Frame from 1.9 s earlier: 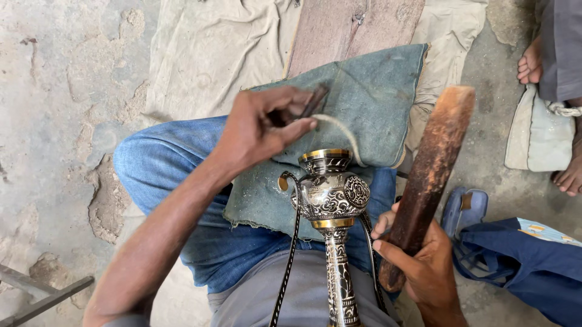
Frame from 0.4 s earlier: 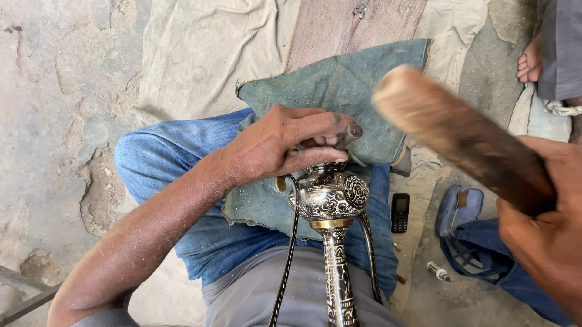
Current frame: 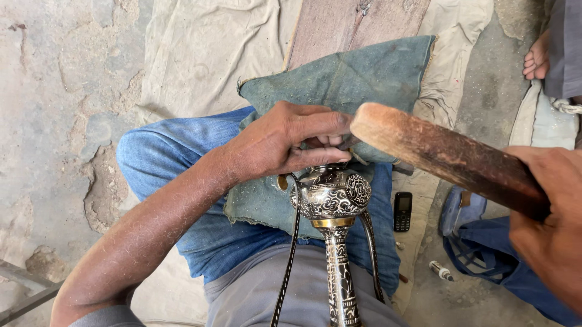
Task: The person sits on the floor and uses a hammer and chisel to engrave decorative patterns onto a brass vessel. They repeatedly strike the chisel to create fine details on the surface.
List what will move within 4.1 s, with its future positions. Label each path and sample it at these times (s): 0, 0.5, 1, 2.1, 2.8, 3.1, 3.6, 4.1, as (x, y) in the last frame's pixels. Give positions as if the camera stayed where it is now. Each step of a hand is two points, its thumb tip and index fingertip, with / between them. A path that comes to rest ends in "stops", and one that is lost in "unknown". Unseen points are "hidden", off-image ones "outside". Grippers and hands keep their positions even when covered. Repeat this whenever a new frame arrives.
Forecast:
metal chisel: (346, 143) (357, 140) (361, 141) (361, 147) (370, 152) (397, 131) (421, 137) (411, 133)
wooden mallet stick: (455, 159) (476, 141) (479, 151) (482, 167) (460, 174) (456, 161) (504, 162) (475, 167)
left hand: (345, 163)/(361, 129) (347, 162)/(367, 129) (351, 162)/(370, 130) (351, 165)/(376, 133) (363, 165)/(387, 141) (392, 155)/(386, 132) (414, 159)/(418, 135) (404, 154)/(408, 131)
right hand: (518, 196)/(508, 157) (499, 193)/(508, 154) (499, 196)/(504, 165) (491, 203)/(502, 177) (488, 212)/(503, 186) (472, 198)/(485, 170) (500, 207)/(514, 183) (500, 211)/(506, 175)

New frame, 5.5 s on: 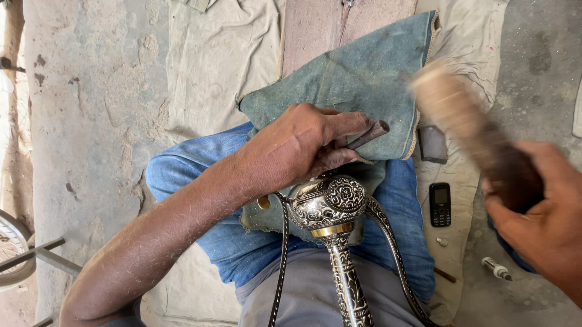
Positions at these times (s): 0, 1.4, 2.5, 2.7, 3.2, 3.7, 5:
metal chisel: (362, 138) (355, 144) (355, 146) (334, 134) (325, 144) (320, 140) (324, 144)
wooden mallet stick: (480, 138) (462, 164) (467, 165) (518, 156) (554, 217) (539, 110) (509, 118)
left hand: (359, 161)/(373, 130) (350, 163)/(370, 129) (350, 164)/(368, 133) (333, 160)/(341, 132) (321, 166)/(321, 142) (318, 165)/(326, 133) (318, 167)/(333, 132)
right hand: (490, 191)/(502, 151) (490, 201)/(489, 174) (491, 209)/(501, 178) (471, 195)/(494, 179) (488, 214)/(501, 200) (522, 187)/(499, 171) (471, 198)/(475, 174)

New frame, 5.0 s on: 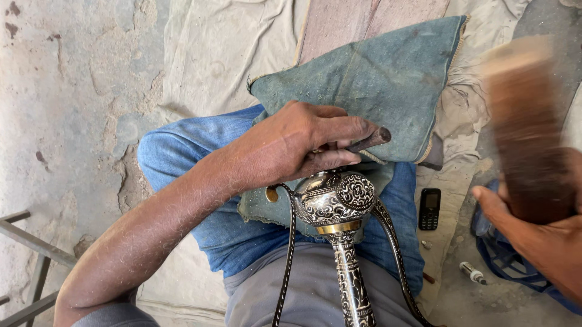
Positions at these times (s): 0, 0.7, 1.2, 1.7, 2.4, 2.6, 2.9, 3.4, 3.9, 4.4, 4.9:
metal chisel: (366, 143) (365, 145) (368, 146) (370, 146) (371, 147) (364, 134) (343, 127) (349, 126) (351, 127) (352, 132) (383, 129)
wooden mallet stick: (530, 136) (482, 164) (476, 168) (551, 154) (556, 201) (549, 157) (469, 154) (545, 89) outside outside (528, 184)
left hand: (357, 165)/(376, 131) (358, 167)/(381, 135) (359, 167)/(382, 139) (359, 167)/(379, 136) (360, 165)/(385, 139) (360, 159)/(373, 131) (348, 155)/(327, 140) (349, 153)/(334, 136) (351, 152)/(339, 133) (350, 153)/(337, 137) (376, 154)/(393, 118)
right hand: (482, 209)/(488, 187) (479, 208)/(490, 200) (479, 208)/(497, 188) (514, 205)/(493, 200) (480, 219)/(497, 206) (459, 213)/(487, 197) (450, 203)/(476, 186) (519, 196)/(530, 198) (528, 187)/(540, 180) (536, 202)/(548, 187) (490, 198)/(526, 149)

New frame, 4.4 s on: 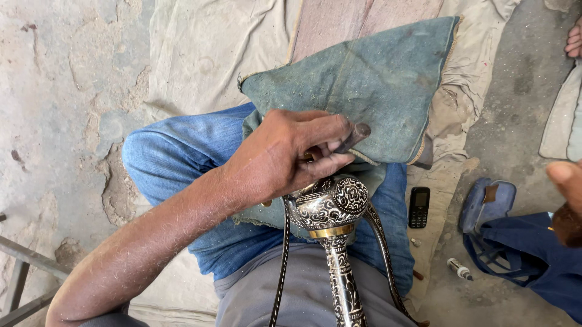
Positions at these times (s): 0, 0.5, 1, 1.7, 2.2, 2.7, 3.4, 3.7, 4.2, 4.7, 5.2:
metal chisel: (351, 140) (382, 138) (396, 146) (377, 146) (369, 148) (331, 155) outside outside (387, 266) (374, 268) (370, 247)
wooden mallet stick: (568, 225) (522, 193) (465, 176) (538, 165) (543, 191) (476, 152) (393, 201) (393, 201) (393, 201) (421, 196) (489, 253)
engraved brass vessel: (330, 220) (330, 220) (330, 220) (330, 220) (330, 220) (330, 220) (331, 223) (377, 230) (372, 202) (366, 198) (366, 198)
left hand: (349, 161)/(336, 146) (375, 162)/(392, 126) (385, 163)/(421, 125) (371, 167)/(394, 133) (363, 169)/(381, 136) (333, 196)/(335, 174) outside outside (400, 285)/(405, 271) (389, 280)/(394, 268) (389, 263)/(396, 251)
right hand: (522, 204)/(534, 189) (484, 205)/(520, 157) (473, 215)/(492, 175) (490, 203)/(508, 183) (487, 198)/(511, 173) (468, 207)/(483, 183) (376, 276)/(364, 247) (404, 281)/(397, 255) (377, 235)/(367, 218) (410, 207)/(430, 186) (464, 252)/(489, 235)

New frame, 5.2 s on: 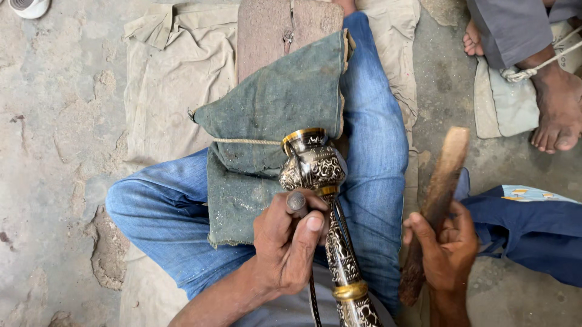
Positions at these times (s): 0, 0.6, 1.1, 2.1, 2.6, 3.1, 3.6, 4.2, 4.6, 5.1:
metal chisel: (296, 203) (228, 106) (263, 88) (307, 97) (325, 103) (328, 101) (328, 105) (329, 107) (330, 108) (330, 111)
wooden mallet stick: (436, 213) (372, 202) (376, 209) (445, 106) (428, 123) (445, 111) (414, 137) (421, 143) (452, 128) (412, 147)
left hand: (313, 212)/(319, 204) (242, 113)/(243, 102) (279, 109)/(277, 102) (306, 118)/(297, 100) (316, 122)/(328, 97) (318, 121)/(331, 93) (318, 124)/(334, 95) (320, 125)/(337, 98) stops
right hand: (414, 217)/(432, 198) (361, 206)/(373, 184) (365, 215)/(373, 191) (444, 154)/(452, 125) (460, 155)/(457, 114) (450, 160)/(447, 130) (441, 163)/(445, 129) (437, 175)/(451, 143) (432, 170)/(438, 151) (430, 169)/(442, 140)

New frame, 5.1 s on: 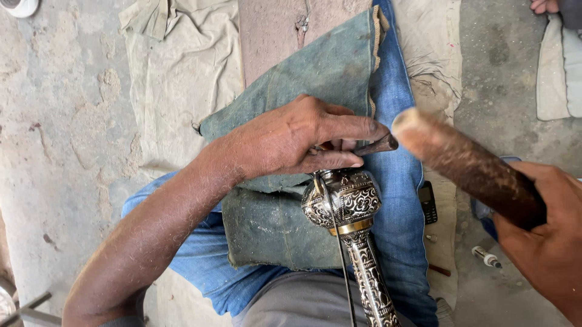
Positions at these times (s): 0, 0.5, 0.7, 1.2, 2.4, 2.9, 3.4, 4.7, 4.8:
metal chisel: (374, 147) (376, 149) (377, 150) (379, 151) (379, 146) (398, 139) (392, 138) hidden hidden
wooden mallet stick: (473, 170) (511, 162) (496, 169) (558, 198) (485, 163) (534, 185) (536, 166) (438, 241) (446, 242)
engraved brass vessel: (347, 219) (347, 219) (347, 219) (347, 219) (347, 219) (347, 219) (347, 219) (319, 232) (317, 235)
left hand: (359, 167)/(386, 132) (364, 167)/(392, 134) (365, 168)/(394, 135) (365, 169)/(393, 137) (373, 166)/(392, 132) (386, 161)/(418, 122) (381, 155)/(385, 137) outside outside
right hand: (498, 201)/(519, 167) (498, 210)/(515, 196) (493, 208)/(509, 194) (496, 202)/(519, 180) (491, 194)/(504, 182) (471, 195)/(490, 177) (486, 200)/(501, 166) (418, 262)/(413, 235) (426, 256)/(416, 228)

